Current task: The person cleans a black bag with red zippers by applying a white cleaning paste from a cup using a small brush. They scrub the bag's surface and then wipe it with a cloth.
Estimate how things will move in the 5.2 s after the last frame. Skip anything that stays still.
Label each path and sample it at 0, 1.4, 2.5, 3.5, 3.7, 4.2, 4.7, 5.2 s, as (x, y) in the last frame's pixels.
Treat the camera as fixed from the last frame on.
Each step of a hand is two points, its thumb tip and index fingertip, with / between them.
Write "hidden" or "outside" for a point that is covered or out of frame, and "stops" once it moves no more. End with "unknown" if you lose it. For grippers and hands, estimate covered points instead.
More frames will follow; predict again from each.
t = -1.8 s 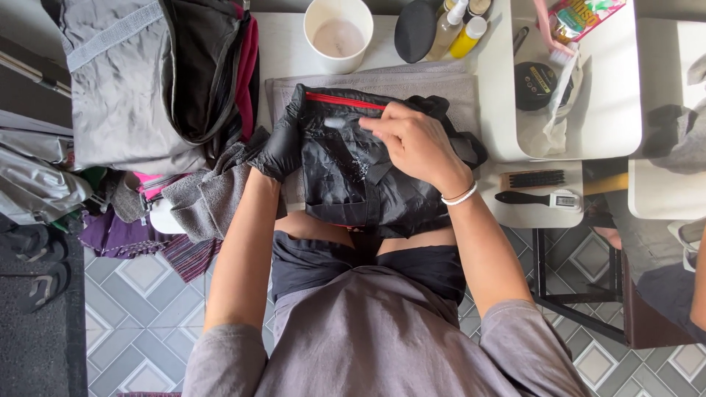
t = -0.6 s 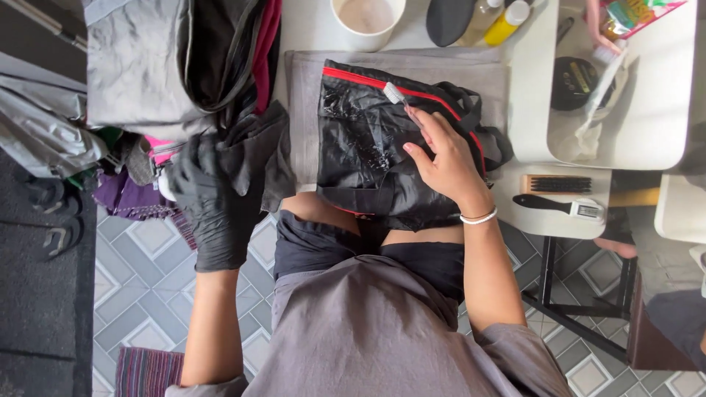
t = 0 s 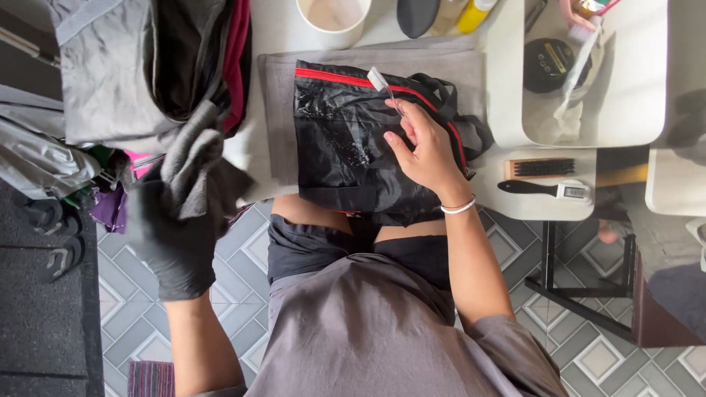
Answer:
small clear toothbrush: (385, 89) (384, 98) (390, 92) (437, 20) (405, 42) outside (326, 10) (333, 14)
dark grey terry cloth: (201, 168) (308, 104) (220, 155) (212, 172) stops
left hand: (203, 174)/(162, 170) (354, 127)/(319, 85) (258, 216)/(247, 162) (311, 77)/(299, 52) (309, 85)/(297, 52) (307, 80)/(306, 70) (302, 83)/(304, 72) (297, 81)/(302, 69)
right hand: (390, 134)/(391, 105) (401, 148)/(402, 132) (400, 152)/(399, 131) (416, 86)/(434, 77) (403, 92)/(423, 77) outside (344, 8)/(351, 22) (352, 8)/(351, 27)

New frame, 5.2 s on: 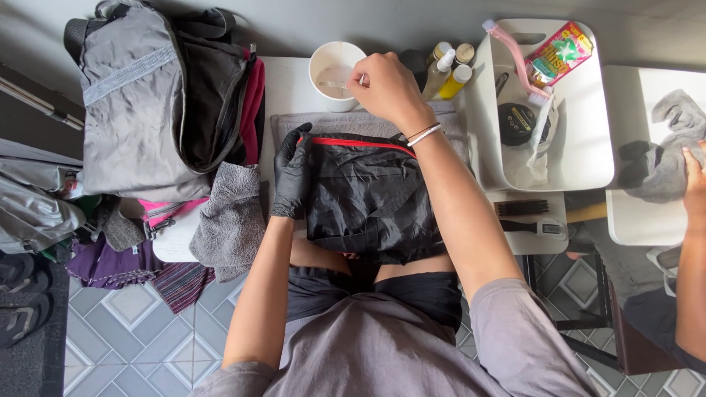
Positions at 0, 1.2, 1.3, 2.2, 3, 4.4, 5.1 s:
small clear toothbrush: (341, 85) (344, 160) (342, 162) (331, 165) (324, 153) (322, 166) (322, 177)
left hand: (306, 137)/(310, 127) (303, 139)/(311, 127) (303, 139)/(309, 129) (305, 134)/(317, 131) (299, 132)/(314, 136) (309, 133)/(317, 138) (311, 131)/(321, 137)
right hand: (357, 81)/(355, 95) (365, 183)/(356, 166) (365, 186)/(354, 171) (356, 180)/(340, 168) (350, 167)/(333, 156) (347, 175)/(331, 173) (349, 184)/(331, 180)

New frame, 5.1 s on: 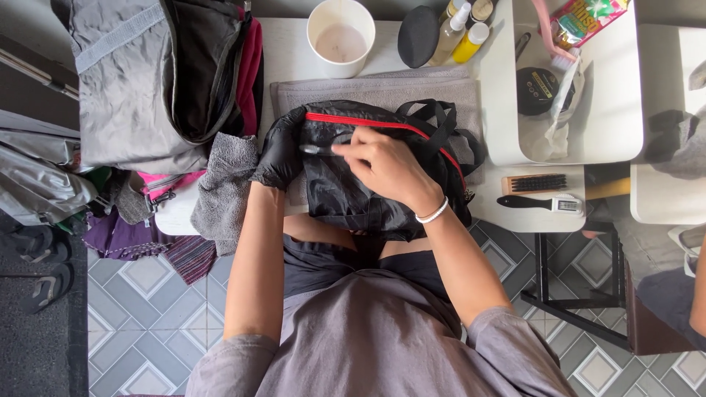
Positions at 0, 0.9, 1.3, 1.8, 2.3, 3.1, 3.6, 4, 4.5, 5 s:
small clear toothbrush: (322, 150) (353, 141) (357, 140) (358, 157) (367, 129) (366, 152) (374, 150) (373, 152) (375, 155) (368, 137)
left hand: (311, 100)/(322, 106) (309, 100)/(314, 103) (334, 108)/(343, 123) (322, 110)/(334, 113) (324, 103)/(337, 109) (322, 101)/(344, 114) (322, 104)/(335, 114) (323, 103)/(335, 113) (326, 103)/(350, 117) (324, 103)/(335, 113)
right hand: (351, 157)/(331, 153) (381, 150)/(364, 144) (386, 151)/(369, 143) (384, 161)/(370, 158) (395, 140)/(380, 133) (392, 158)/(376, 153) (401, 155)/(384, 149) (399, 159)/(385, 155) (401, 160)/(385, 157) (394, 148)/(378, 137)

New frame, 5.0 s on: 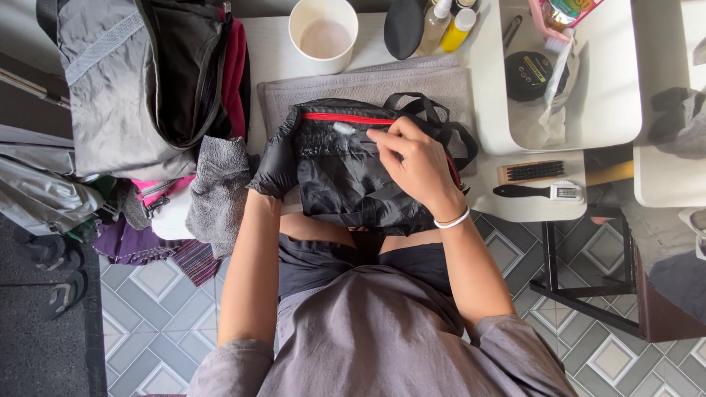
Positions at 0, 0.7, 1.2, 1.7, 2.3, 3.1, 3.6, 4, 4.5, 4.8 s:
small clear toothbrush: (356, 132) (355, 125) (361, 123) (362, 119) (322, 117) (312, 142) (333, 131) (362, 136) (363, 126) (365, 119)
dark grey terry cloth: (218, 194) (218, 194) (218, 194) (218, 194) (218, 194) (218, 194) (218, 194) (218, 194) (220, 176) (236, 176)
left hand: (309, 100)/(323, 109) (308, 104)/(330, 111) (307, 105)/(325, 111) (303, 100)/(326, 106) (291, 95)/(323, 102) (277, 90)/(319, 97) (302, 114)/(322, 118) (309, 108)/(325, 115) (249, 161)/(184, 154) (252, 199)/(233, 177)
right hand: (383, 142)/(367, 132) (379, 138)/(363, 129) (386, 135)/(370, 128) (392, 131)/(374, 124) (354, 128)/(333, 120) (341, 142)/(325, 143) (363, 139)/(345, 134) (390, 146)/(373, 139) (386, 142)/(373, 115) (386, 138)/(371, 116)

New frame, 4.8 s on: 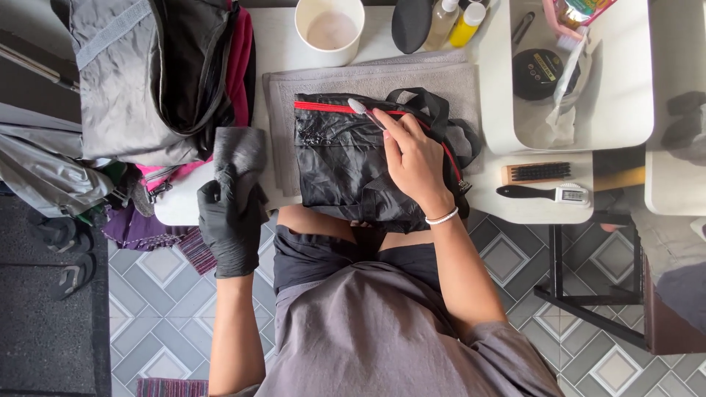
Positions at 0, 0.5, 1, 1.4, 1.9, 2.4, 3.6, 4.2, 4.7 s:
black bag with red zippers: (375, 160) (378, 161) (377, 161) (378, 162) (375, 164) (381, 162) (374, 210) (392, 281) (388, 211)
small clear toothbrush: (367, 115) (370, 114) (369, 114) (370, 114) (371, 117) (479, 180) (442, 222) (490, 191) (416, 111)
dark grey terry cloth: (239, 168) (328, 136) (283, 140) (299, 138) (232, 167) (225, 178) stops
left hand: (255, 191)/(236, 168) (348, 150)/(326, 122) (299, 158)/(276, 146) (327, 173)/(317, 147) (265, 200)/(252, 167) (327, 225)/(304, 203) (329, 247)/(339, 248) (305, 239)/(303, 237) (325, 146)/(321, 126)
right hand: (388, 134)/(374, 112) (389, 135)/(375, 114) (388, 135)/(374, 115) (389, 134)/(376, 114) (385, 138)/(380, 113) (435, 206)/(473, 205) (417, 261)/(443, 226) (460, 255)/(481, 234) (413, 157)/(433, 147)

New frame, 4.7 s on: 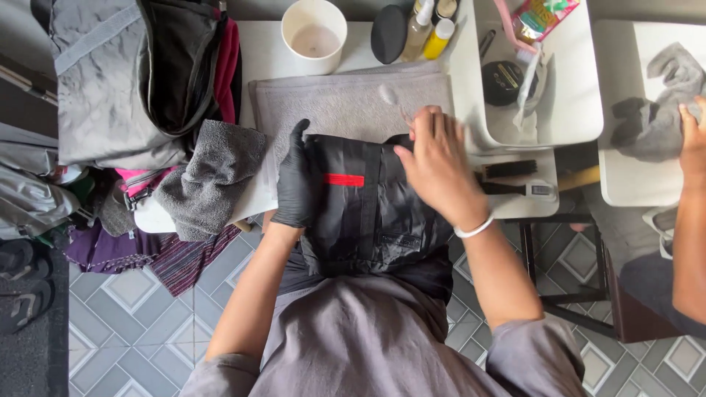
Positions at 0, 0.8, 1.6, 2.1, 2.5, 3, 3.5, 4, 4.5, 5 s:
black bag with red zippers: (375, 204) (372, 203) (373, 196) (373, 194) (367, 192) (366, 190) (367, 192) (368, 193) (369, 195) (371, 199)
small clear toothbrush: (398, 107) (385, 114) (353, 119) (340, 42) (313, 31) (308, 48) (312, 28) (308, 43) (312, 42) (291, 96)
white paper cup: (314, 33) (314, 33) (314, 33) (314, 33) (314, 33) (314, 33) (314, 33) (311, 32) (314, 33) (286, 87)
left hand: (310, 145)/(307, 126) (305, 161)/(306, 150) (311, 144)/(307, 125) (339, 177)/(327, 153) (341, 177)/(298, 144) (339, 175)/(301, 141) (340, 176)/(302, 165) (338, 173)/(301, 163) (337, 170)/(303, 166) (338, 174)/(301, 159)
right hand: (396, 152)/(416, 140) (366, 161)/(388, 154) (350, 144)/(367, 147) (354, 66)/(357, 66) (326, 44)/(334, 40) (321, 48)/(335, 59) (333, 27)/(346, 50) (322, 76)/(323, 64) (331, 61)/(333, 64) (310, 109)/(308, 114)

